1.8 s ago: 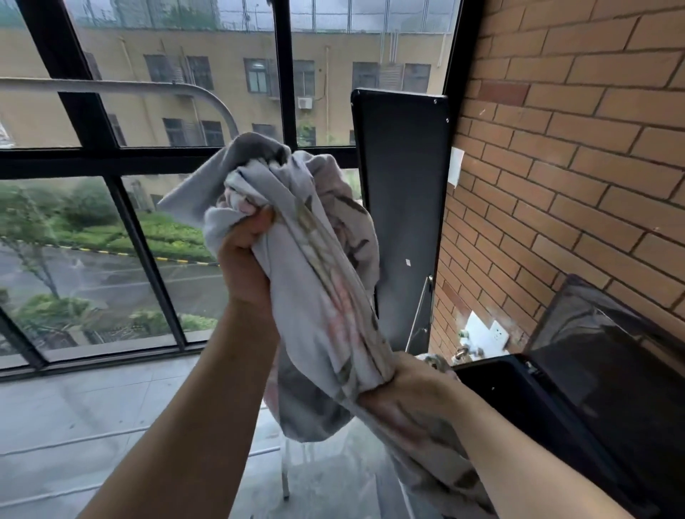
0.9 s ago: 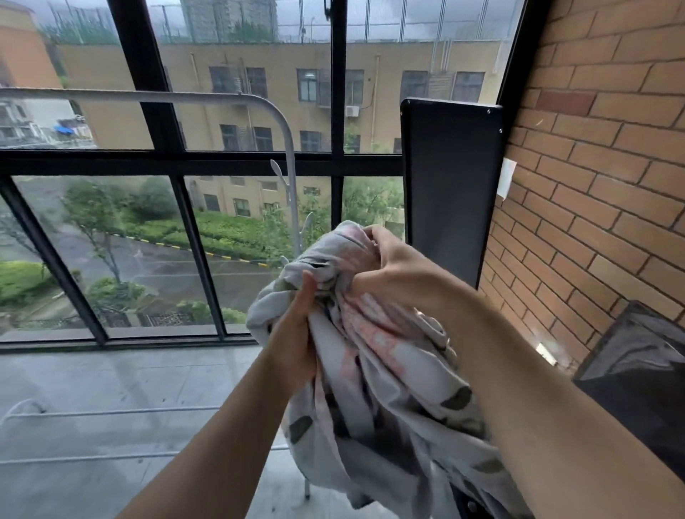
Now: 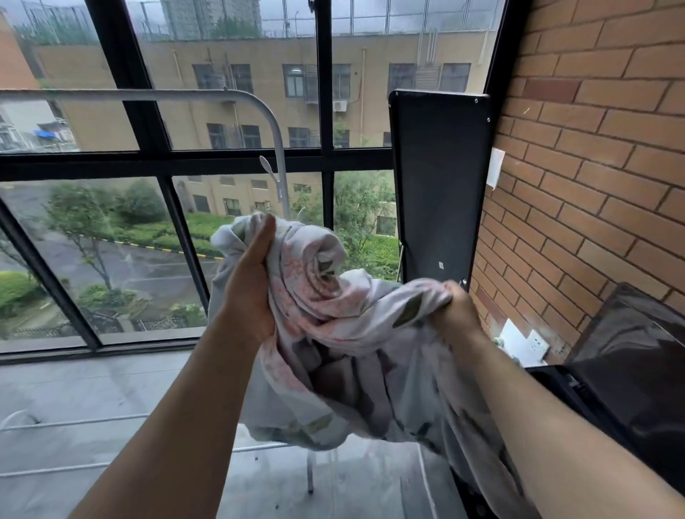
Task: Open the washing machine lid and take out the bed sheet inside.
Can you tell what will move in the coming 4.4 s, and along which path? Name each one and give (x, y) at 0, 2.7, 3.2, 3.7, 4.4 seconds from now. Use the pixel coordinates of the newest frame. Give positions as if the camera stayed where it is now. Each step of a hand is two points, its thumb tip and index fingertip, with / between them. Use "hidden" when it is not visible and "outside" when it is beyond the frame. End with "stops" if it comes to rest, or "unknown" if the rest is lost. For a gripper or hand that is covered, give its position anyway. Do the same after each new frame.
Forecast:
floral bed sheet: (348, 337) (303, 326) (276, 318) (328, 335) (412, 316)
dark washing machine lid: (637, 364) (637, 364) (637, 364) (637, 364) outside
right hand: (420, 297)/(424, 295) (373, 366)/(370, 355) (329, 232)/(310, 204) (364, 238)/(351, 250) (675, 386)/outside

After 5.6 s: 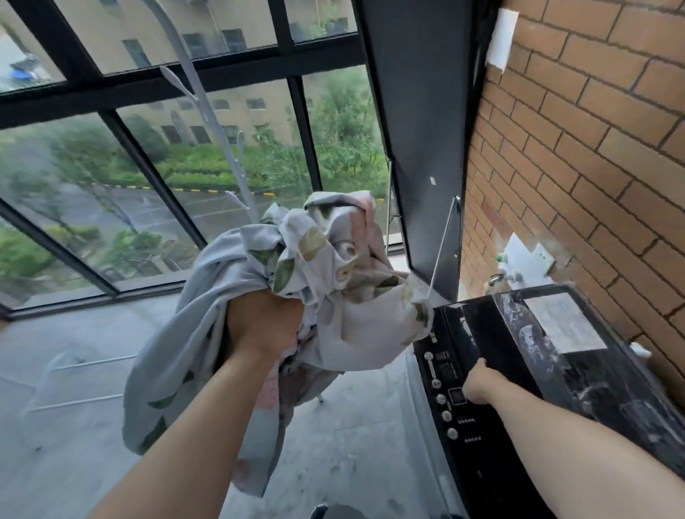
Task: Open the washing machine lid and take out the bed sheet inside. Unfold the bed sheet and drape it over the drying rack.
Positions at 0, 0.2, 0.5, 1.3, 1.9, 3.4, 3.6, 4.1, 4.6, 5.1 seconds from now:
dark washing machine lid: (578, 380) (517, 340) (517, 340) hidden hidden hidden hidden hidden hidden hidden

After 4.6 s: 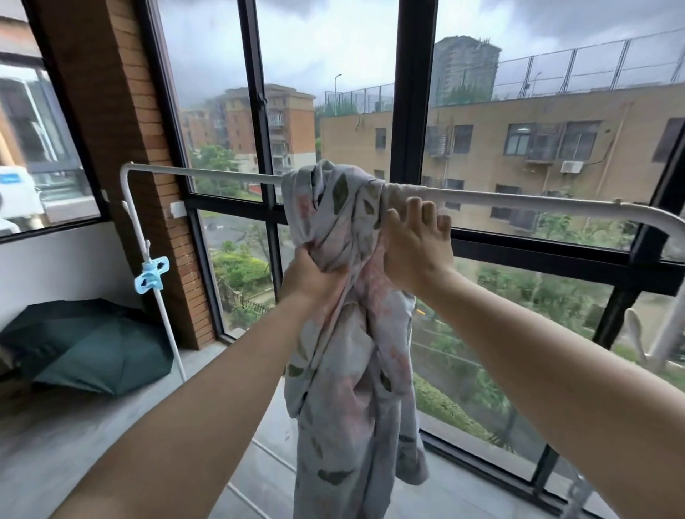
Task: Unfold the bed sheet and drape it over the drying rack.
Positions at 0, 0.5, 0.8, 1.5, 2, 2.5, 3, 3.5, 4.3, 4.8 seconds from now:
floral bed sheet: (348, 326) (347, 328) (333, 323) (330, 309) (358, 285) (394, 294) (406, 302) (396, 304) (366, 275) (339, 276)
left hand: (349, 261)/(316, 245) (306, 226)/(308, 233) (277, 191)/(278, 205) (320, 181)/(329, 177) (340, 164)/(326, 168) (329, 159)/(320, 167) (318, 160)/(309, 170) (317, 159)/(311, 168) (247, 154)/(256, 161) (234, 167)/(240, 173)
right hand: (401, 255)/(395, 224) (397, 263)/(404, 244) (399, 235)/(411, 236) (410, 183)/(399, 196) (435, 135)/(431, 145) (575, 132)/(583, 138) (648, 191)/(661, 189) (419, 154)/(434, 172) (325, 158)/(352, 186) (338, 159)/(364, 176)

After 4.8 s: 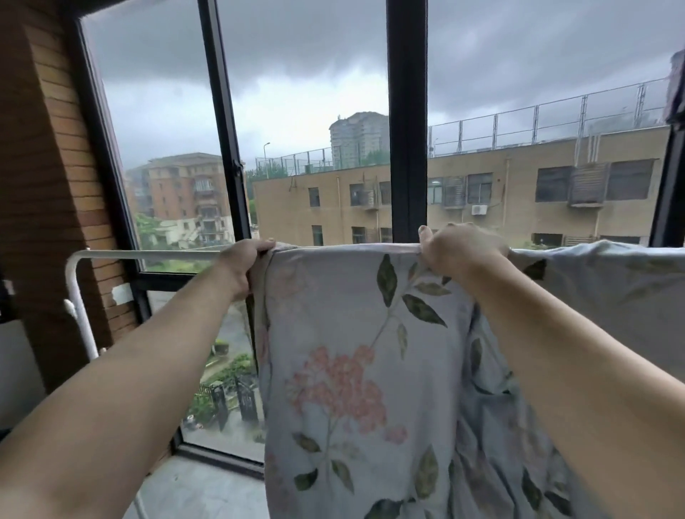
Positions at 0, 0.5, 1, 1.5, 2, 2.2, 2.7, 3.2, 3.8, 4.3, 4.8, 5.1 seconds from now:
floral bed sheet: (455, 375) (398, 379) (397, 373) (393, 367) (377, 372) (377, 373) (375, 375) (367, 377) (368, 405) (368, 392) (320, 384) (279, 382)
left hand: (275, 245)/(290, 252) (255, 253)/(258, 268) (271, 257)/(277, 258) (243, 243)/(244, 245) (260, 244)/(244, 256) (257, 242)/(242, 257) (247, 243)/(251, 249) (228, 253)/(235, 256) (239, 264)/(240, 278) (184, 245)/(181, 251) (177, 248)/(183, 254) (164, 247)/(178, 241)
right hand: (424, 225)/(448, 242) (314, 247)/(321, 259) (323, 249)/(327, 258) (320, 248)/(323, 256) (312, 242)/(326, 254) (314, 243)/(328, 255) (309, 243)/(329, 253) (308, 244)/(327, 254) (307, 248)/(330, 256) (300, 248)/(329, 260) (231, 253)/(247, 260) (200, 253)/(214, 257)

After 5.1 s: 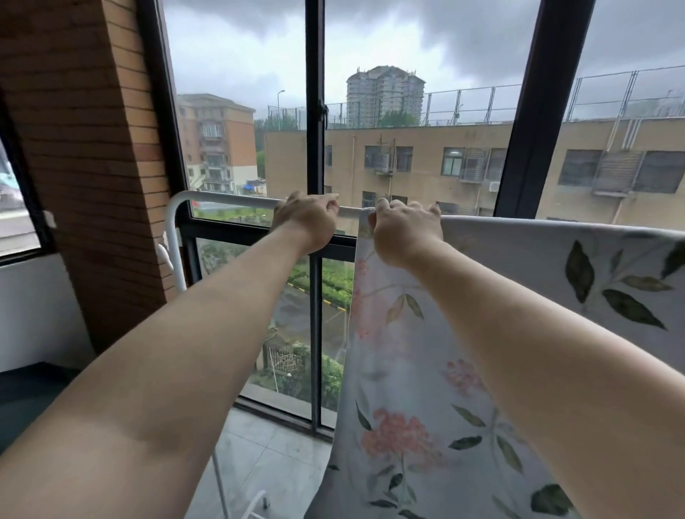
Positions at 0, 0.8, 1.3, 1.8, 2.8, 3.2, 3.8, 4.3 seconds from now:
floral bed sheet: (487, 375) (397, 330) (354, 342) (304, 349) (252, 357) (244, 350) (231, 331) (189, 304)
left hand: (329, 197)/(331, 191) (187, 174)/(188, 187) (196, 182)/(207, 185) (201, 184)/(210, 185) (185, 184)/(170, 209) (188, 184)/(183, 207) (199, 183)/(201, 199) (195, 189)/(194, 204)
right hand: (379, 210)/(381, 216) (315, 197)/(331, 216) (272, 183)/(312, 206) (201, 179)/(245, 199) (221, 206)/(237, 186) (225, 207)/(236, 215) (216, 203)/(218, 216) (168, 191)/(169, 201)

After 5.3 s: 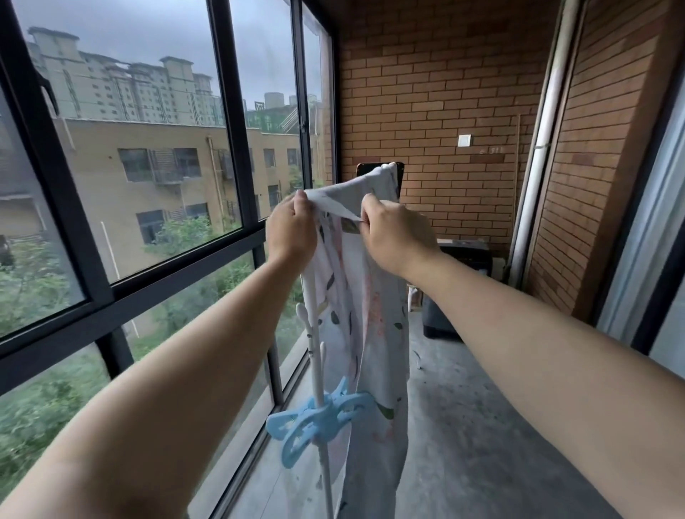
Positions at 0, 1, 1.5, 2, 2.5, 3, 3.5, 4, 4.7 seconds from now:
floral bed sheet: (369, 316) (363, 330) (356, 330) (369, 311) (266, 280) (266, 280) (266, 280) (266, 280) (396, 200)
left hand: (296, 193)/(313, 215) (276, 233)/(298, 220) (270, 254)/(289, 254) (372, 218)/(375, 207) (442, 232)/(442, 225) (460, 195)/(461, 192) (433, 180)/(434, 179) (422, 179)/(422, 178) (395, 162)/(390, 166)
right hand: (366, 215)/(370, 220) (388, 278)/(382, 283) (332, 270)/(347, 290) (363, 265)/(373, 284) (479, 244)/(469, 249) (486, 206)/(479, 211) (457, 187)/(453, 192) (438, 184)/(436, 188) (398, 170)/(397, 176)

